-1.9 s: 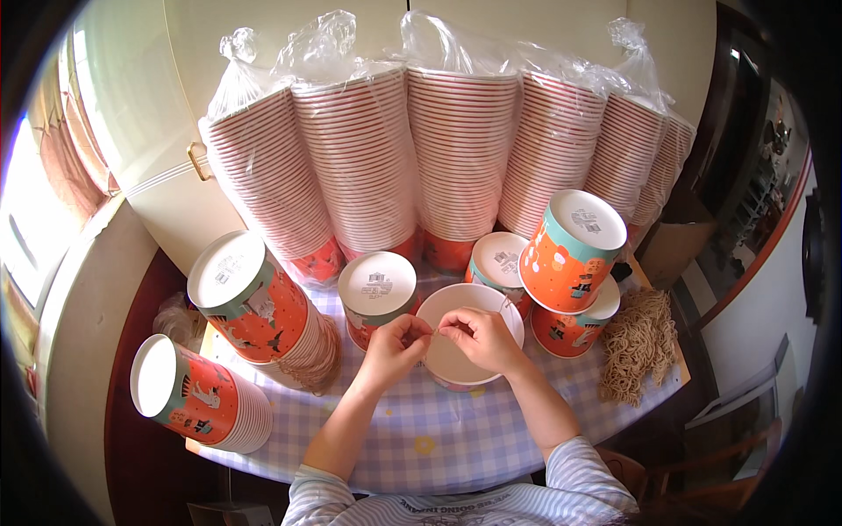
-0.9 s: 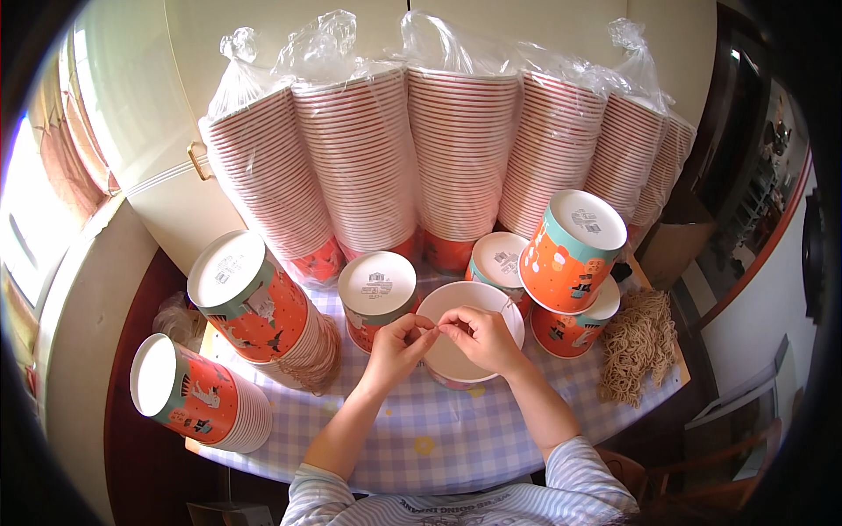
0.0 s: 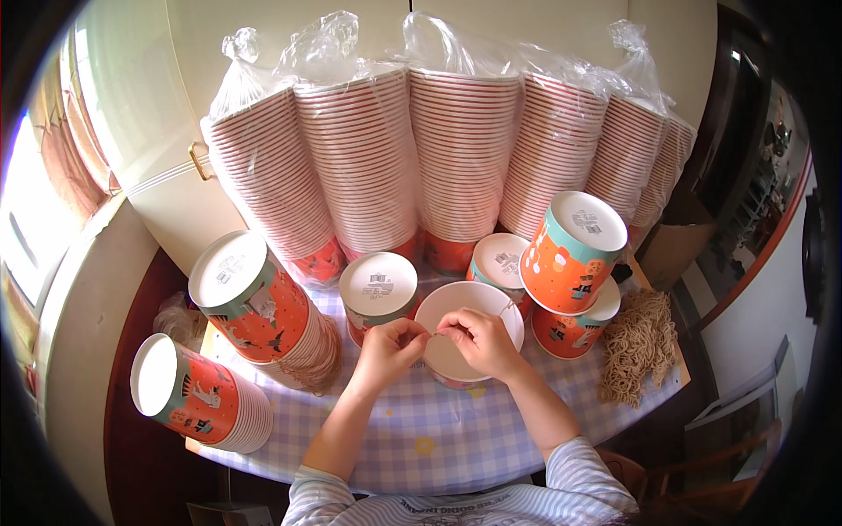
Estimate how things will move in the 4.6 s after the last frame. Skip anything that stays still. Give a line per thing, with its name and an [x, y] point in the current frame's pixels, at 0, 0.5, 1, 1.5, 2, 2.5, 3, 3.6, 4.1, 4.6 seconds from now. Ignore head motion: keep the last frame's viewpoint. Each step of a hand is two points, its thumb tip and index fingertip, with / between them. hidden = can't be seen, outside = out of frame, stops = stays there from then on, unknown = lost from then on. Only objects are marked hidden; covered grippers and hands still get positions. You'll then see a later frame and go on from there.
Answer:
left hand: [425, 337]/[426, 335] [421, 335]/[422, 334] [420, 331]/[422, 333] [418, 327]/[420, 330] [427, 350]/[422, 337] [423, 348]/[414, 345] [415, 383]/[410, 381] [406, 390]/[414, 384] [412, 382]/[419, 385] [424, 363]/[428, 368]
right hand: [443, 329]/[444, 326] [442, 332]/[443, 328] [440, 338]/[440, 335] [440, 344]/[437, 340] [441, 337]/[439, 331] [464, 314]/[467, 311] [451, 343]/[454, 337] [422, 423]/[416, 416] [422, 423]/[419, 418] [435, 426]/[423, 421]

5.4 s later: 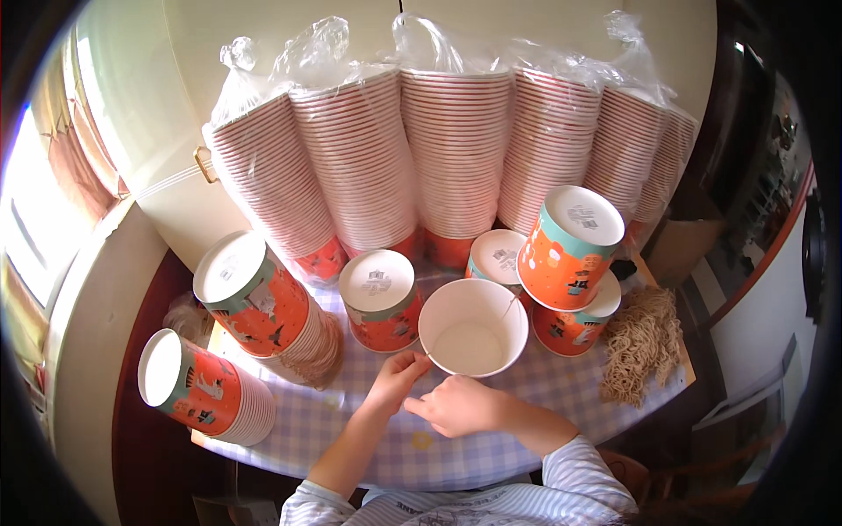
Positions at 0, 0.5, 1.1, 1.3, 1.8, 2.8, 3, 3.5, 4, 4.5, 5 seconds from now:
orange paper bucket with twine handle: [474, 329] [470, 328] [353, 381] [285, 329] [233, 244] [256, 284] stops
left hand: [427, 358]/[430, 360] [413, 350]/[424, 334] [278, 347]/[283, 352] [195, 268]/[212, 270] [195, 230]/[206, 225] [188, 219]/[220, 231] [190, 222]/[221, 232] [198, 223]/[224, 232] [205, 296]/[200, 279] [281, 370]/[277, 360] [281, 368]/[276, 358]
right hand: [437, 415]/[424, 407] [474, 406]/[458, 382] [439, 402]/[425, 358] [368, 395]/[345, 298] [227, 255]/[254, 189] [243, 292]/[289, 250] [245, 292]/[289, 254] [255, 296]/[296, 264] [322, 331]/[322, 316] [315, 340]/[309, 334] [314, 339]/[308, 335]

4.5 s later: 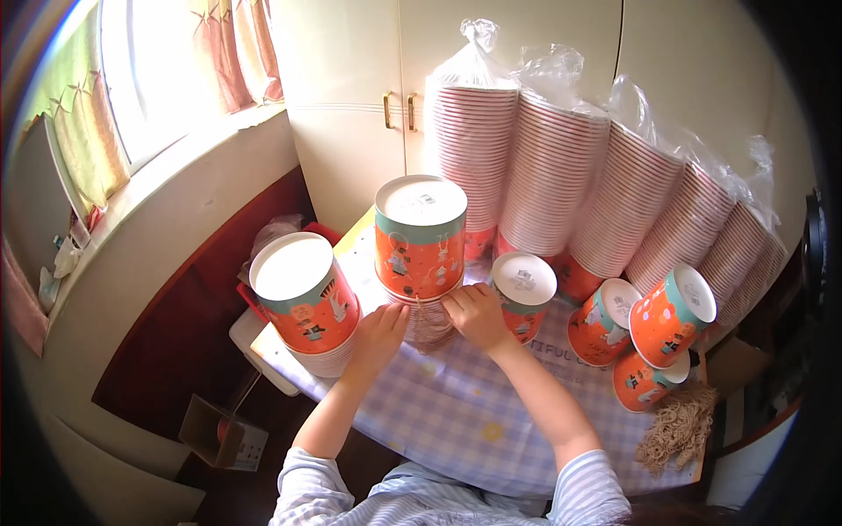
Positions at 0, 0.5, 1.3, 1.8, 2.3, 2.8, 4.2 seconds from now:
left hand: [401, 320]/[405, 309] [402, 319]/[405, 307] [414, 313]/[411, 302] [411, 303]/[380, 268] stops
right hand: [452, 306]/[450, 299] [450, 305]/[447, 300] [457, 311]/[460, 300] [462, 285]/[466, 256] [464, 292]/[469, 257] [462, 288]/[471, 257] [464, 289]/[466, 268]

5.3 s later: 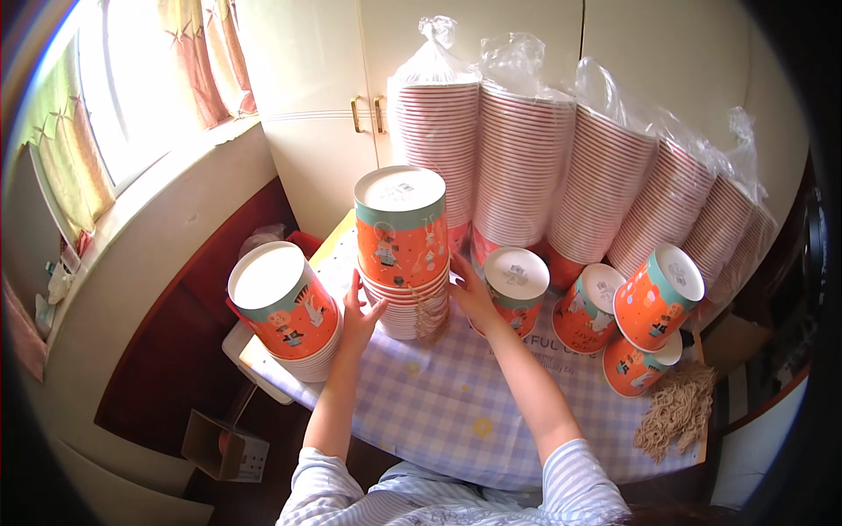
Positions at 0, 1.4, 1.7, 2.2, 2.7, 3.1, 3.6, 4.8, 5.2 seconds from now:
left hand: [388, 301]/[356, 270] [390, 304]/[360, 266] [387, 302]/[358, 267] [392, 306]/[358, 268] [392, 305]/[356, 269] [387, 304]/[353, 269] [391, 307]/[356, 271] [360, 289]/[364, 286] [359, 287]/[363, 284]
right hand: [443, 283]/[450, 254] [442, 288]/[441, 266] [440, 288]/[440, 268] [440, 289]/[441, 271] [439, 289]/[441, 274] [438, 293]/[440, 277] [443, 290]/[443, 276] [446, 282]/[438, 280] [447, 286]/[443, 285]

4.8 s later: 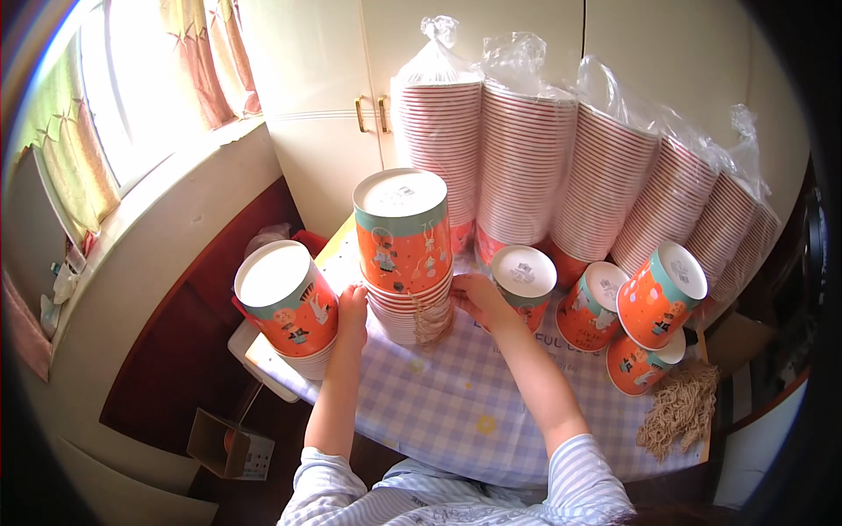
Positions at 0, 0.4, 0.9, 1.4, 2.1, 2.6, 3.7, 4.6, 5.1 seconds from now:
left hand: [364, 288]/[368, 284] [364, 286]/[367, 283] [369, 288]/[369, 287] [380, 299]/[380, 303] [392, 299]/[391, 306] [398, 311]/[390, 303] [401, 311]/[402, 301] [404, 305]/[405, 297] [401, 312]/[403, 300]

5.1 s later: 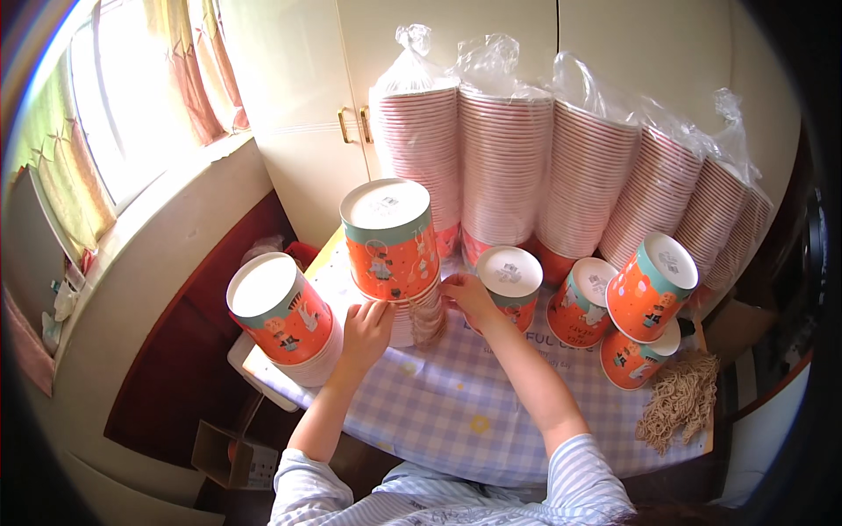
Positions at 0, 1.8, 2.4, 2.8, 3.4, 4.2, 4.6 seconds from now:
orange paper bucket with teal band: [507, 289] [507, 289] [505, 297] [521, 310] [513, 321] [512, 325] [523, 337]
left hand: [390, 317]/[391, 305] [375, 302]/[359, 290] [473, 345]/[470, 327] [480, 337]/[484, 327] [492, 362]/[491, 356] [496, 371]/[501, 359] [504, 393]/[508, 367]
right hand: [439, 285]/[438, 289] [439, 272]/[437, 274] [516, 311]/[520, 300] [563, 329]/[567, 326] [562, 347]/[556, 346] [549, 358]/[559, 347] [518, 379]/[524, 366]

